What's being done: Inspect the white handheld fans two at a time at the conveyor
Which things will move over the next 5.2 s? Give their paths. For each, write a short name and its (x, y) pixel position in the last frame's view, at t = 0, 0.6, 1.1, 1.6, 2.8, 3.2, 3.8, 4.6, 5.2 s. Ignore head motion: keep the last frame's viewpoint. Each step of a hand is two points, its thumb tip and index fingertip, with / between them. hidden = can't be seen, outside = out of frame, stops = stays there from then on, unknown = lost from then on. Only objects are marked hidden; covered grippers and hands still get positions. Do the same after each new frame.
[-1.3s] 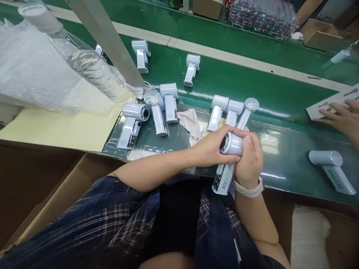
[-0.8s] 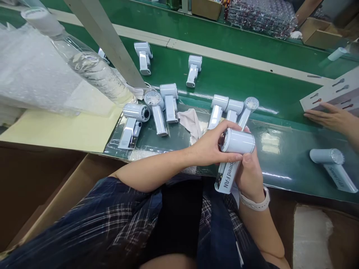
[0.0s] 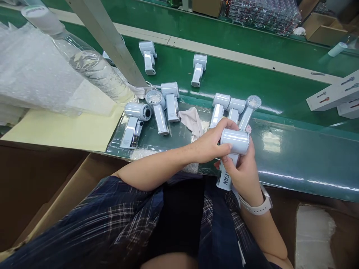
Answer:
white handheld fan: (232, 152) (232, 151) (235, 139) (243, 157) (272, 143) (339, 154) (339, 154) (339, 154) hidden
white handheld fan: (250, 110) (250, 110) (250, 110) (250, 110) (250, 110) (250, 110) (264, 110) (258, 104) (222, 98)
white handheld fan: (199, 69) (199, 69) (199, 69) (199, 69) (199, 69) (199, 69) (222, 69) (215, 105) (209, 99)
white charging cable: hidden hidden hidden hidden (220, 159) (220, 159) (220, 159) (220, 159) (205, 165)
left hand: (236, 150)/(236, 132) (234, 149)/(235, 130) (236, 148)/(235, 120) (241, 152)/(251, 119) (241, 149)/(244, 123) (254, 160)/(263, 140) (231, 78)/(224, 74) (192, 87)/(232, 117) (185, 81)/(237, 108)
right hand: (222, 155)/(241, 130) (218, 153)/(243, 129) (225, 153)/(250, 130) (253, 151)/(222, 169) (266, 148)/(272, 146) (283, 125)/(289, 120) (244, 124)/(246, 122) (232, 137)/(237, 145) (219, 149)/(218, 148)

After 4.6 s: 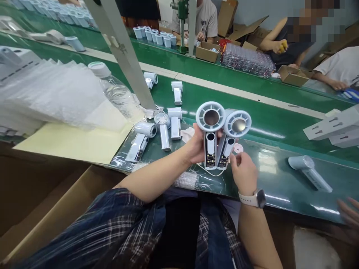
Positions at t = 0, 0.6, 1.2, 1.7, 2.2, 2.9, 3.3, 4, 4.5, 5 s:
white handheld fan: (234, 134) (208, 130) (213, 131) (212, 131) (204, 129) (213, 127) (209, 130) (258, 162) (248, 158) (250, 161)
white handheld fan: (211, 130) (208, 125) (208, 125) (208, 126) (207, 126) (204, 124) (206, 128) (227, 132) (228, 133) (230, 136)
white charging cable: (213, 174) (201, 180) (198, 177) (198, 174) (197, 174) (202, 173) (205, 179) (215, 175) stops
left hand: (196, 117)/(224, 139) (190, 112)/(228, 131) (199, 112)/(224, 129) (196, 114)/(225, 130) (193, 117)/(224, 133) (189, 110)/(215, 129) (200, 118)/(225, 132) (227, 136)/(230, 138) (232, 154)/(228, 141) (231, 156)/(228, 141)
right hand: (226, 155)/(230, 163) (214, 166)/(214, 165) (211, 164)/(207, 172) (208, 166)/(205, 173) (214, 162)/(208, 169) (218, 161)/(213, 173) (220, 162)/(213, 169) (237, 165)/(249, 155) (237, 165)/(243, 155) (238, 168)/(244, 157)

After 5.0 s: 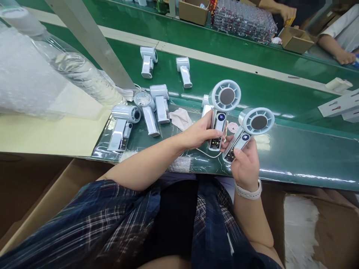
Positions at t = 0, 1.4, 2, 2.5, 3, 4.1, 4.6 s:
white handheld fan: (251, 129) (255, 132) (291, 146) (251, 138) (259, 141) (264, 147) (261, 147)
white handheld fan: (224, 109) (224, 113) (220, 118) (226, 122) (237, 124) (239, 132) (238, 134)
left hand: (226, 134)/(223, 119) (228, 135)/(227, 118) (229, 148)/(225, 137) (235, 136)/(227, 124) (229, 134)/(230, 129) (231, 142)/(224, 132) (232, 148)/(223, 133)
right hand: (234, 147)/(240, 136) (245, 143)/(241, 136) (267, 153)/(265, 140) (251, 145)/(242, 141) (260, 147)/(244, 136) (272, 146)/(254, 142) (264, 145)/(254, 141)

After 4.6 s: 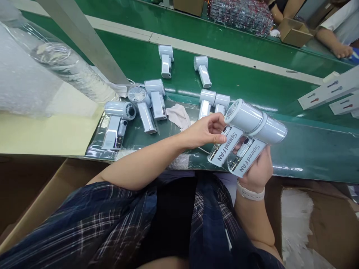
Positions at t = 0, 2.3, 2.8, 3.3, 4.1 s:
white handheld fan: (260, 142) hidden (299, 129) hidden hidden
white handheld fan: (237, 129) hidden (291, 129) stops
white handheld fan: (203, 70) (203, 70) (196, 61) (176, 47) hidden
white handheld fan: (166, 60) (166, 60) (166, 60) (160, 52) (157, 89)

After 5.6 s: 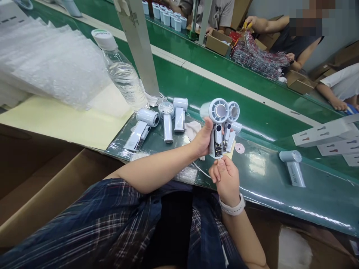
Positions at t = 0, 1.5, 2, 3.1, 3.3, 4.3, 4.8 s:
white handheld fan: (231, 123) (229, 122) (267, 154) (258, 155) (254, 155) (257, 157) (257, 169)
white handheld fan: (217, 123) (217, 119) (244, 137) (242, 139) (240, 139) (241, 141) (238, 155)
white charging cable: (203, 172) (211, 176) (218, 172) stops
left hand: (208, 114)/(225, 131) (212, 112)/(235, 119) (235, 137)/(236, 146) (238, 161)/(237, 144) (239, 155)/(234, 143) (235, 159)/(234, 145) (231, 172)/(230, 155)
right hand: (218, 156)/(213, 165) (230, 161)/(225, 168) (242, 165)/(248, 152) (242, 165)/(247, 156) (244, 164)/(244, 156) (248, 163)/(247, 158) (238, 167)/(242, 169)

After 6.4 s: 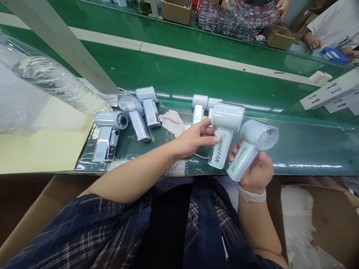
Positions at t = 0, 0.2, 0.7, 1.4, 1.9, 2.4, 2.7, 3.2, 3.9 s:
white handheld fan: (252, 146) (255, 147) (250, 147) (259, 166) (261, 158) (263, 151) (244, 149) (312, 143) (312, 143)
white handheld fan: (224, 129) (230, 135) (229, 136) (220, 152) (136, 219) (212, 133) (224, 145) (223, 149) (252, 143)
left hand: (223, 141)/(223, 129) (224, 148)/(223, 135) (225, 145)/(220, 135) (223, 159)/(224, 140) (185, 191)/(200, 129) (219, 147)/(211, 104) (220, 152)/(226, 134) (227, 167)/(223, 129) (216, 132)/(217, 120)
right hand: (261, 147)/(249, 141) (261, 145)/(248, 139) (252, 143)/(243, 140) (230, 164)/(251, 143) unknown

